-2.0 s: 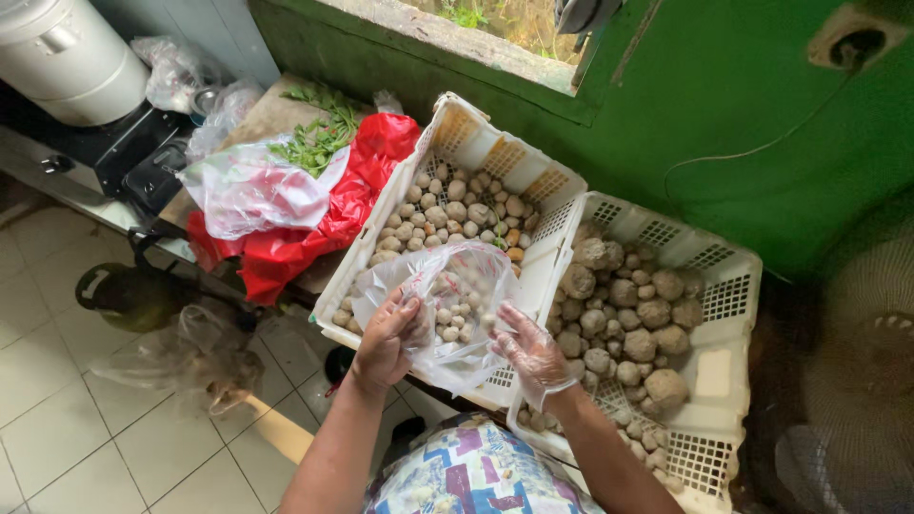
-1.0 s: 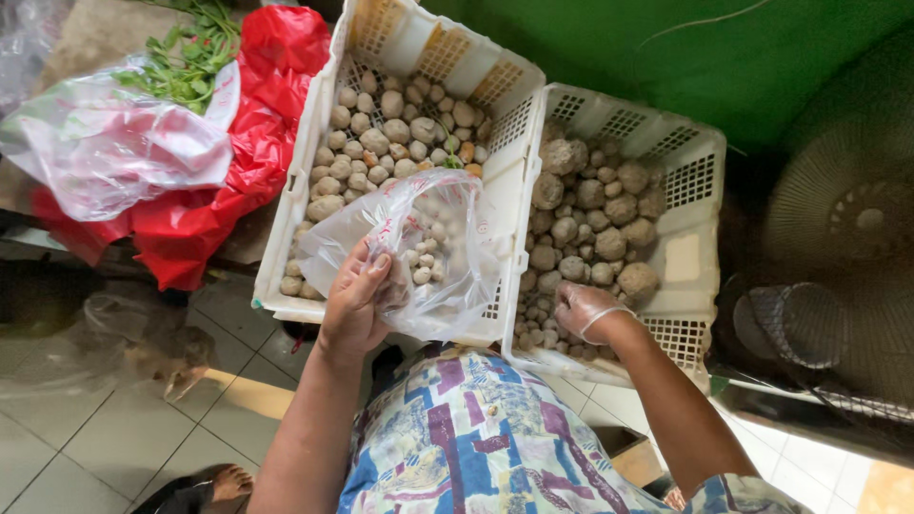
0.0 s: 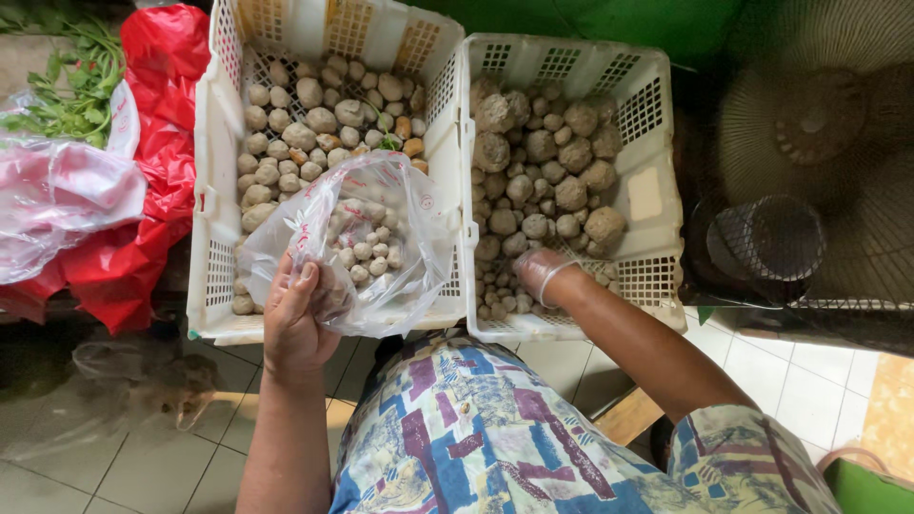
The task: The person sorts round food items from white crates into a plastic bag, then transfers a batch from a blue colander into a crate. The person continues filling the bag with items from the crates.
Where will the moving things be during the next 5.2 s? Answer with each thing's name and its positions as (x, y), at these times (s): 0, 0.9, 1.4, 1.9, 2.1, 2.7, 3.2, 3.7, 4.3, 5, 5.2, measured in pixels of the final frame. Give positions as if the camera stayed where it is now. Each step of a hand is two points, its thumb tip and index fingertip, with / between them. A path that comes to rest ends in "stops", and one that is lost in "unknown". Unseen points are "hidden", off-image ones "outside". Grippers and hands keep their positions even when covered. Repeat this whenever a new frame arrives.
small pale meatball: hidden hidden hidden hidden hidden hidden hidden hidden hidden (537, 255) (467, 248)
right hand: (531, 278)/(526, 277) (482, 267)/(471, 246) (510, 280)/(483, 263) (516, 281)/(506, 272) (528, 236)/(507, 238) (515, 264)/(513, 253) (515, 289)/(500, 282) (466, 294)/(460, 278) (545, 281)/(534, 277) (528, 257)/(529, 251) (464, 262)/(462, 242)

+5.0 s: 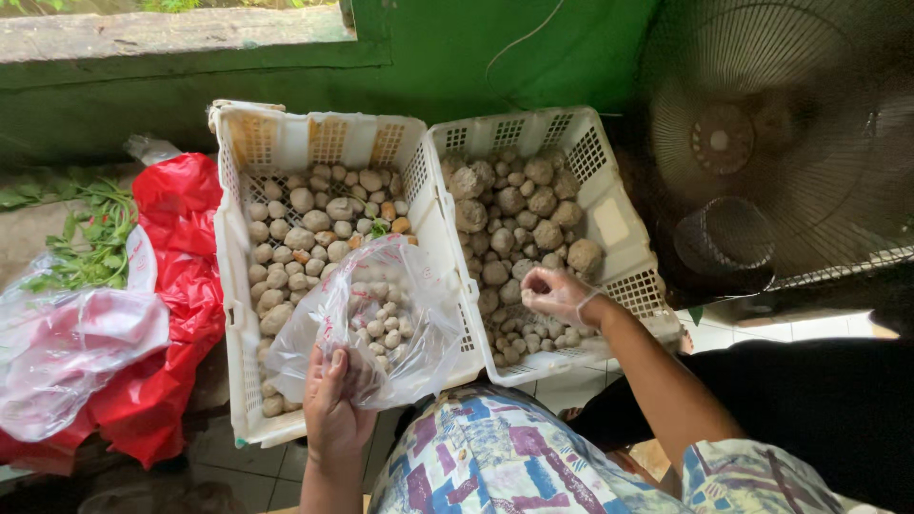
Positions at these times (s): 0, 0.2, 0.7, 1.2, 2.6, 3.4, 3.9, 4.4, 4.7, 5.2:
small pale meatball: (528, 297) (465, 305) hidden hidden hidden hidden hidden hidden hidden hidden
left hand: (342, 353)/(343, 323) (343, 347)/(342, 332) (342, 357)/(344, 341) (306, 348)/(318, 335) (328, 343)/(333, 315) (327, 349)/(333, 337) (319, 346)/(323, 335) (324, 346)/(329, 334) (330, 343)/(333, 324) (340, 335)/(346, 329)
right hand: (521, 301)/(520, 295) (465, 318)/(460, 301) (518, 337)/(521, 322) (566, 326)/(561, 317) (540, 292)/(536, 277) (517, 338)/(515, 330) (477, 321)/(456, 300) (512, 327)/(503, 326) (515, 323)/(510, 321) (488, 284)/(488, 275)

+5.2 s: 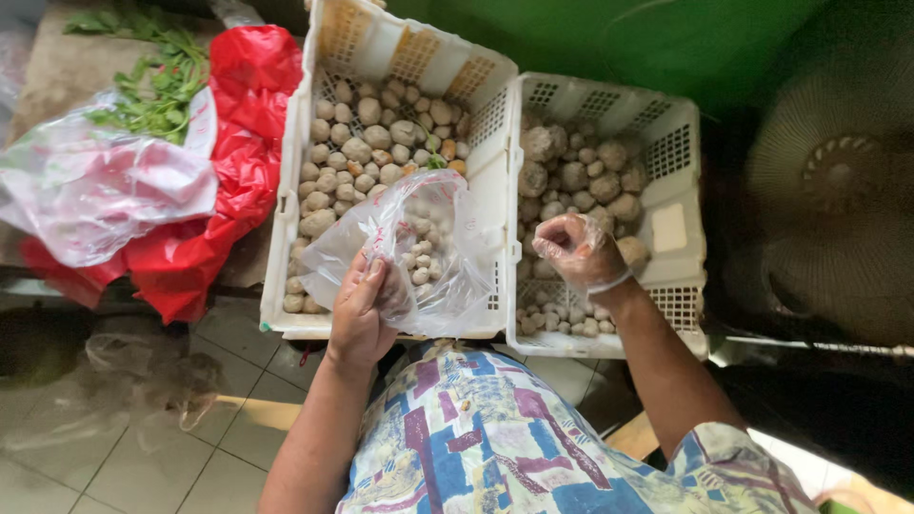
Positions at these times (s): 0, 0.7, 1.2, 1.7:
left hand: (381, 259)/(389, 254) (363, 263)/(369, 252) (365, 259)/(371, 240) (360, 265)/(366, 247)
right hand: (535, 255)/(537, 246) (540, 306)/(533, 302) (507, 261)/(497, 258) (507, 324)/(502, 309)

